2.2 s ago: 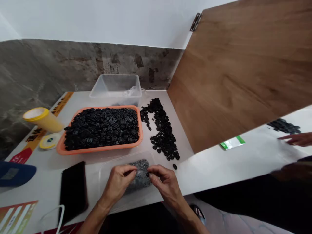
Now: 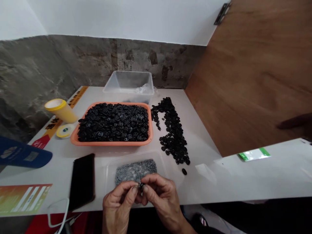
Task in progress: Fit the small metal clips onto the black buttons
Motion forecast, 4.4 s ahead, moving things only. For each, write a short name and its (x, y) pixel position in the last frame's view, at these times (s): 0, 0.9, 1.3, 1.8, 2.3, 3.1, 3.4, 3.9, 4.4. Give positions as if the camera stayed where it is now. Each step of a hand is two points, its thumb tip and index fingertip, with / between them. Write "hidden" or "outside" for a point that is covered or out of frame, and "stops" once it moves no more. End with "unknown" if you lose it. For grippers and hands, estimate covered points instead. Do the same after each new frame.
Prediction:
small black button insert: (142, 186) (141, 186) (141, 186) (141, 188) (141, 189) (139, 193) (139, 190) (139, 190) (139, 193)
left hand: (137, 186)/(138, 185) (136, 186)/(138, 187) (137, 187)/(138, 187) (137, 188)/(138, 188) (136, 189)/(138, 189) (136, 191)/(139, 189) (136, 190)/(139, 190) (136, 190)/(139, 191) (135, 193)/(140, 194)
right hand: (143, 185)/(141, 184) (141, 187)/(140, 184) (141, 186)/(141, 183) (143, 187)/(141, 187) (142, 189)/(139, 186) (140, 192)/(136, 191) (140, 191)/(139, 190) (140, 190)/(138, 191) (140, 192)/(137, 192)

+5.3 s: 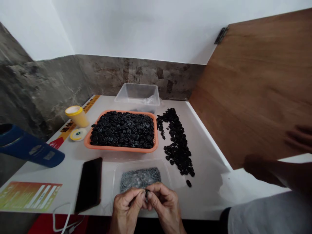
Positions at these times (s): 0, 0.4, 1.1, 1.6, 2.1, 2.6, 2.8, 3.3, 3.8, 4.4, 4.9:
small black button insert: (147, 192) (157, 186) (163, 195) (166, 192) (167, 194) (182, 210) (183, 208) (181, 202) (190, 189) (166, 191) (154, 194)
black oval button: hidden hidden hidden hidden hidden hidden hidden hidden (180, 161) (157, 197) (145, 199)
left hand: (145, 193)/(152, 199) (130, 145)/(131, 143) (129, 140)/(130, 138) (127, 135)/(128, 132) (132, 134)/(132, 130) (181, 161)/(178, 157) (183, 163)/(180, 158) (184, 159)/(182, 156) (182, 163)/(181, 158) (156, 202)/(160, 187) (140, 199)/(142, 195)
right hand: (147, 193)/(145, 194) (158, 185)/(156, 183) (164, 194)/(162, 192) (168, 192)/(166, 191) (168, 194)/(166, 194) (186, 209)/(180, 207) (186, 207)/(180, 206) (187, 201)/(180, 201) (193, 187)/(189, 187) (167, 189)/(165, 187) (156, 193)/(154, 190)

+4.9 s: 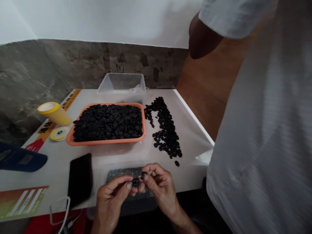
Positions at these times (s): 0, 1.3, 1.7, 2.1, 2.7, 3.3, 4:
small black button insert: (142, 176) (139, 180) (137, 182) hidden hidden hidden hidden
black oval button: (136, 182) (133, 185) (134, 185) (136, 184) (133, 184) (132, 188) (136, 195)
left hand: (131, 183)/(132, 179) (129, 186)/(131, 179) (131, 185)/(133, 179) (133, 187)/(135, 179) (132, 185)/(135, 182) (130, 185)/(132, 184) (137, 193)/(145, 199)
right hand: (144, 174)/(142, 173) (139, 178)/(136, 176) (137, 181)/(134, 179) (137, 182)/(134, 181) (134, 184)/(130, 184) (137, 185)/(131, 176) (139, 197)/(135, 188)

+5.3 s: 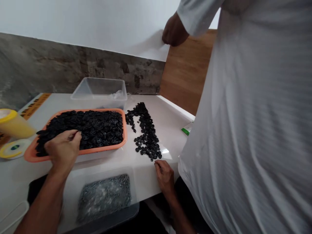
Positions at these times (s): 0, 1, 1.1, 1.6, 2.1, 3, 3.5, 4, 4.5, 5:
small black button insert: hidden hidden (143, 146) (141, 152) (136, 160) (128, 172) (128, 172) (121, 180) (119, 180) hidden
left hand: (80, 132)/(77, 130) (105, 190)/(108, 189) (105, 191)/(109, 192) (108, 187)/(112, 192) unknown
right hand: (157, 162)/(153, 163) (144, 148)/(141, 152) (145, 148)/(141, 151) (140, 152)/(140, 150) (137, 161)/(136, 158) (130, 174)/(124, 171) (129, 168)/(127, 171) (123, 179)/(118, 181) (121, 181)/(114, 184) (120, 184)/(114, 189)

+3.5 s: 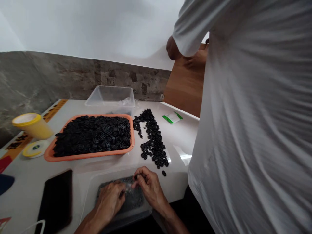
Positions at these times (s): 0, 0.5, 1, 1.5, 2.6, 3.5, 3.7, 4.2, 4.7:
small black button insert: (135, 178) (128, 186) (126, 186) hidden (122, 196) (122, 198) (122, 198) (123, 194) (123, 193)
small metal clip: (125, 189) (126, 186) (124, 187) hidden (121, 196) (120, 198) (120, 198) hidden hidden
left hand: (120, 192)/(125, 195) (125, 186)/(127, 197) (125, 188)/(125, 194) (124, 189)/(124, 191) (118, 197)/(121, 196) (118, 198)/(122, 198) (120, 199)/(124, 199) (121, 193)/(126, 195) (121, 192)/(124, 194)
right hand: (137, 174)/(135, 178) (131, 186)/(125, 187) (129, 188)/(122, 190) (128, 190)/(122, 195) (122, 196)/(121, 194) (123, 198)/(120, 197) (123, 198)/(120, 199) (123, 194)/(121, 194) (122, 195)/(122, 197)

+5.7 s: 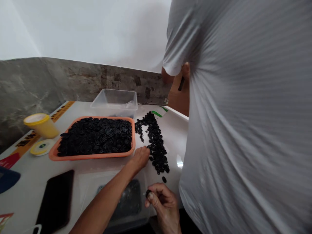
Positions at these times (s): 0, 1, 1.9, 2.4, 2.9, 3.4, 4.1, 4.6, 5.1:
clear plastic tray of metal clips: (118, 199) (118, 199) (108, 209) (110, 189) (102, 185) stops
small black button insert: (148, 194) (137, 181) (112, 181) (116, 173) (94, 203) (96, 206) (95, 208) (93, 213) (93, 214)
black oval button: hidden (132, 175) (143, 137) (97, 192) (87, 211) (88, 216) (91, 216) stops
left hand: (150, 157)/(149, 154) (130, 173)/(133, 171) (141, 138)/(144, 137) (100, 189)/(101, 183) (85, 214)/(87, 201) (87, 224)/(88, 207) (90, 223)/(92, 208) stops
right hand: (148, 192)/(146, 192) (138, 180)/(138, 179) (116, 183)/(112, 184) (115, 173)/(115, 174) (94, 204)/(95, 203) (95, 207)/(96, 206) (94, 209)/(96, 208) (92, 214)/(94, 211) (91, 217)/(94, 213)

